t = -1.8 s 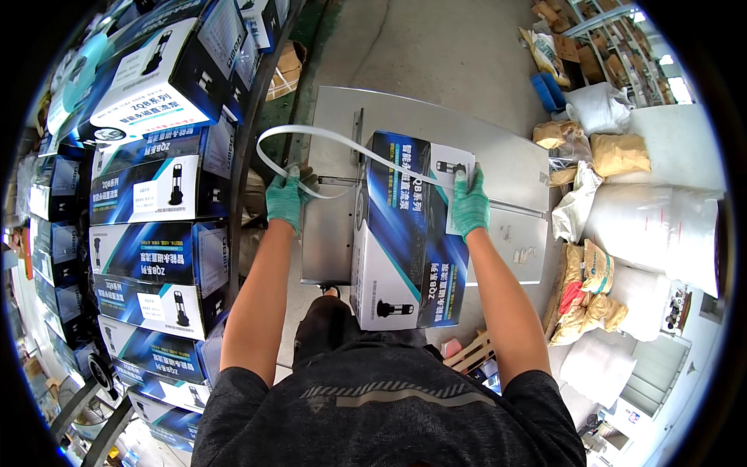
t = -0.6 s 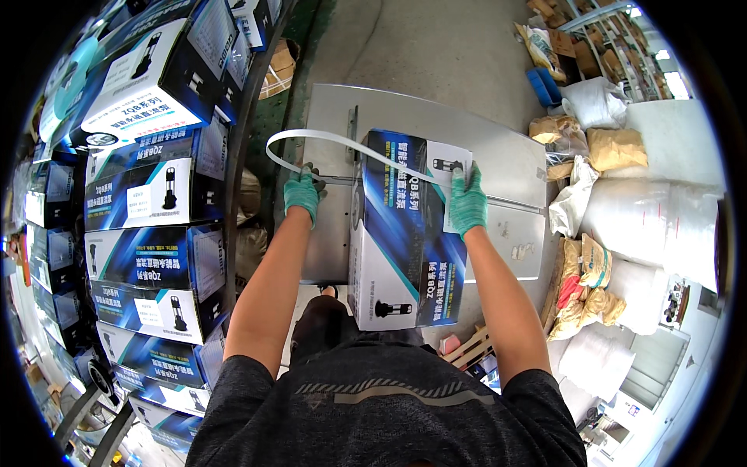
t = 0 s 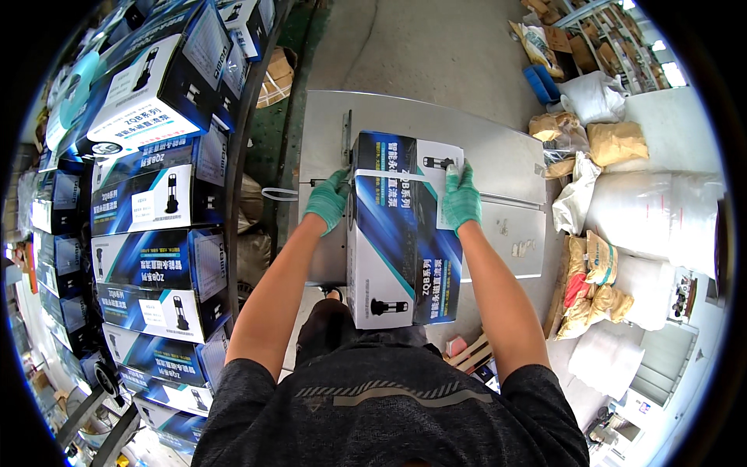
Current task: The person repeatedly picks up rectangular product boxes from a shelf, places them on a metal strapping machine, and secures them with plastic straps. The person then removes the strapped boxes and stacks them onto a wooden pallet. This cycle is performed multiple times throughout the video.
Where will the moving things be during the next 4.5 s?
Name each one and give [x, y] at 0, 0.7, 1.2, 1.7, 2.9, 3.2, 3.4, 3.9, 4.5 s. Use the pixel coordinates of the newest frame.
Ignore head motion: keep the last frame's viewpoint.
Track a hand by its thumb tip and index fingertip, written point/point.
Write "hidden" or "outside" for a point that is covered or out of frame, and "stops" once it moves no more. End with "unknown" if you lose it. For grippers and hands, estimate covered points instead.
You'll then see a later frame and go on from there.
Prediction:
blue and white pump box: [406, 230] [420, 234] [401, 231] [448, 185] [427, 147] [573, 191] [573, 191] [410, 146] [409, 140]
white plastic strap: [391, 175] [413, 88] stops
white plastic strap: hidden hidden [489, 196] [489, 196] [492, 194] [603, 151] [250, 35] [288, 165] [302, 131]
left hand: [344, 187]/[345, 170] [335, 275]/[330, 263] [320, 279]/[333, 282] [320, 220]/[337, 228] [334, 190]/[316, 175] [477, 225]/[491, 220] [392, 175]/[407, 160] [136, 184]/[138, 173] [282, 160]/[287, 155]
right hand: [452, 168]/[465, 163] [453, 174]/[454, 171] [423, 269]/[411, 266] [423, 239]/[423, 220] [568, 208]/[568, 205] [599, 201]/[617, 174] [498, 193]/[487, 152] [436, 161]/[457, 157] [444, 164]/[466, 161]

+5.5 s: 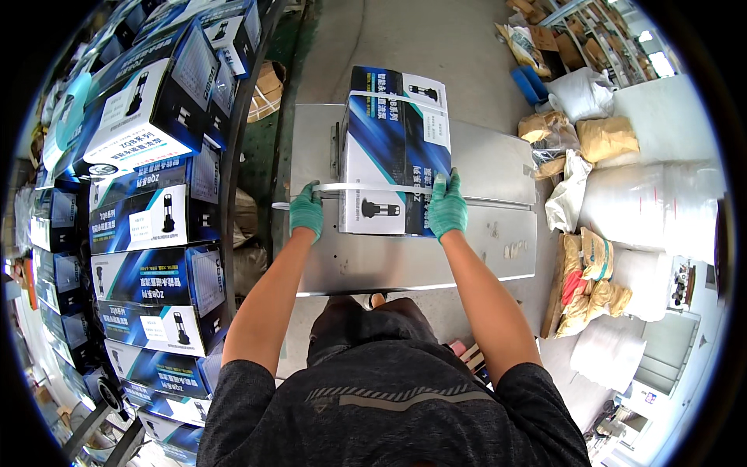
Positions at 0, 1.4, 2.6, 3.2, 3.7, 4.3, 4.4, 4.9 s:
blue and white pump box: [396, 152] [408, 158] [432, 276] [541, 347] [540, 352] [518, 339] stops
white plastic strap: [371, 187] [529, 328] stops
left hand: [318, 193]/[318, 183] [343, 196]/[332, 178] [390, 156]/[388, 178] [566, 265]/[552, 274] [558, 327]/[552, 330] [531, 328]/[530, 322] [533, 329]/[533, 325] [530, 326]/[536, 325]
right hand: [439, 176]/[456, 173] [403, 87]/[410, 71] [463, 309]/[440, 301] [517, 372]/[509, 360] [499, 371]/[504, 362] [481, 350]/[484, 342] [483, 350]/[486, 342] [487, 354]/[490, 345]

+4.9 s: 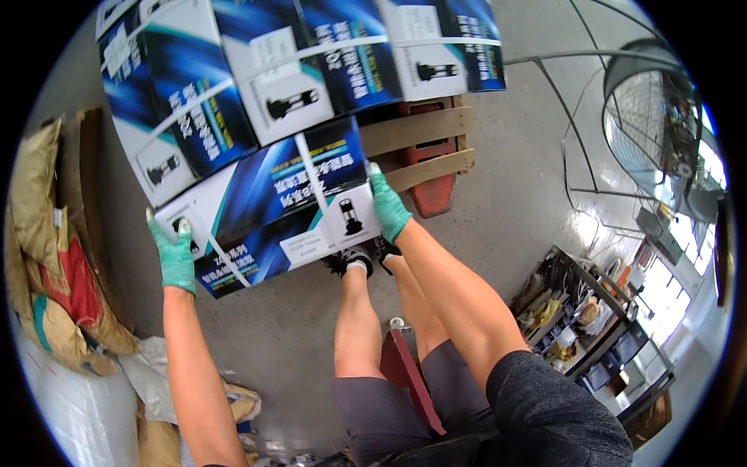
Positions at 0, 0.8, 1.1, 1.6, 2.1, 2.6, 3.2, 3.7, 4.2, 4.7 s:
blue and white pump box: [271, 210] [363, 367] stops
blue and white pump box: hidden [628, 340] [628, 340] [628, 340] [624, 325] [623, 323] [565, 383] [521, 423] stops
left hand: [188, 215]/[153, 203] [283, 366]/[270, 332] [417, 389]/[399, 358] [620, 294]/[621, 282] [638, 330]/[641, 327] [642, 318]/[641, 312] [607, 351]/[602, 346] [558, 403]/[559, 388] [552, 410]/[539, 415] [556, 404]/[541, 410]
right hand: [376, 161]/[345, 171] [501, 392]/[494, 388] [496, 392]/[492, 384] [556, 390]/[555, 383] [570, 360]/[566, 352] [592, 339]/[599, 334] [527, 424]/[535, 408] [503, 446]/[491, 455] [511, 434]/[495, 441] [503, 436]/[491, 436]

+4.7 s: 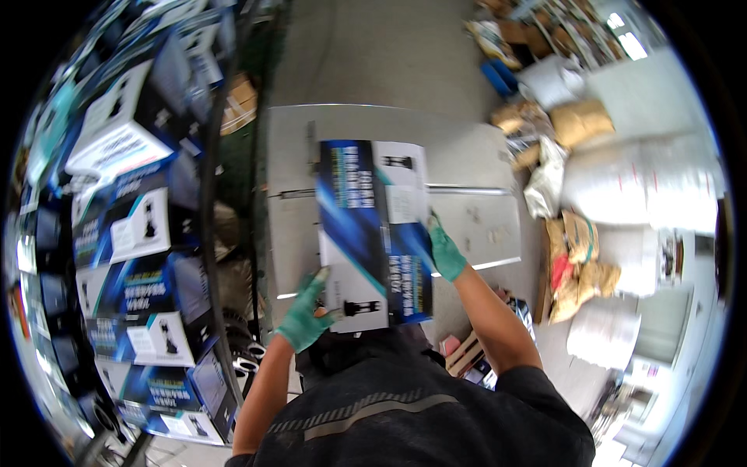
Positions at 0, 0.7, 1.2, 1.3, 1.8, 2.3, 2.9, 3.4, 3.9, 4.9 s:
blue and white pump box: [375, 233] [357, 233] [379, 232] [418, 227] [404, 237] [364, 233] [375, 232] [378, 235] [376, 233] [339, 236]
white plastic strap: [467, 189] [435, 194] [483, 183] [530, 174] [321, 168] [228, 194] [274, 152] [303, 144] [355, 175] [367, 90]
left hand: [341, 317]/[328, 270] [345, 314]/[343, 277] [371, 286]/[373, 264] [425, 263]/[436, 245] [283, 173]/[294, 152] [86, 244]/[83, 243] [257, 182]/[261, 178] [289, 187]/[291, 182] [310, 196]/[311, 181] [300, 289]/[315, 287]
right hand: [425, 223]/[426, 206] [499, 191]/[502, 193] [543, 185]/[545, 180] [570, 180]/[577, 169] [451, 137]/[446, 114] [398, 161]/[418, 151] [407, 163]/[429, 153] [413, 162]/[430, 155] [414, 163]/[429, 155] [396, 272]/[385, 268]

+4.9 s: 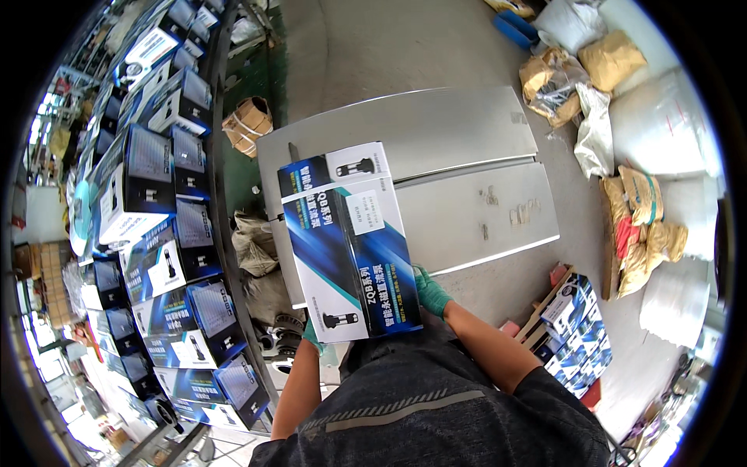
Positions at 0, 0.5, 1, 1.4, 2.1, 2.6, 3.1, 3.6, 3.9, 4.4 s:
blue and white pump box: [349, 242] [337, 198] [327, 156] [324, 160] [350, 148] [336, 160] [329, 157] [329, 154] [334, 153] [336, 151]
white plastic strap: hidden [471, 168] [471, 168] [466, 168] [520, 140] [293, 196] [223, 243] [234, 183] [273, 185] [314, 193]
left hand: [318, 297]/[335, 293] [288, 265]/[309, 259] [287, 221]/[281, 217] [281, 223]/[271, 222] [330, 218]/[325, 195] [248, 216]/[252, 197] [134, 303]/[131, 302] [243, 221]/[251, 216] [270, 217]/[275, 214] [287, 212]/[292, 209]
right hand: [410, 269]/[404, 266] [388, 250]/[391, 222] [387, 206]/[382, 196] [527, 157]/[531, 155] [584, 134]/[591, 114] [364, 138]/[357, 117] [359, 167]/[382, 143] [368, 164]/[392, 141] [376, 165]/[397, 143] [379, 163]/[397, 143]

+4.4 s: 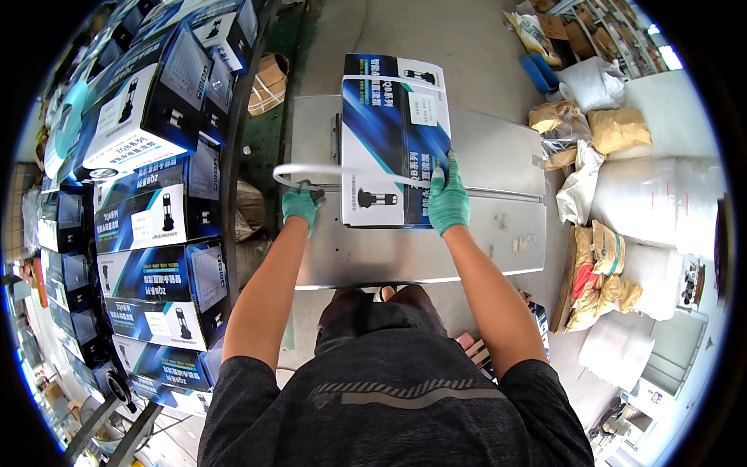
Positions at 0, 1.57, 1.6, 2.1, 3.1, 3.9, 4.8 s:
blue and white pump box: [396, 140] [393, 139] [393, 141] [397, 158] [416, 293] [481, 372] [474, 357]
white plastic strap: [344, 172] [357, 197] stops
left hand: [305, 183]/[309, 181] [341, 175]/[325, 156] [341, 176]/[326, 156] [328, 179]/[322, 163] [440, 218]/[436, 221] [522, 369]/[514, 369] [508, 326]/[497, 329]
right hand: [437, 167]/[453, 153] [412, 123]/[423, 99] [408, 111]/[419, 87] [440, 93]/[446, 92] [460, 320]/[449, 304] [454, 391]/[457, 380] [453, 393]/[454, 380]

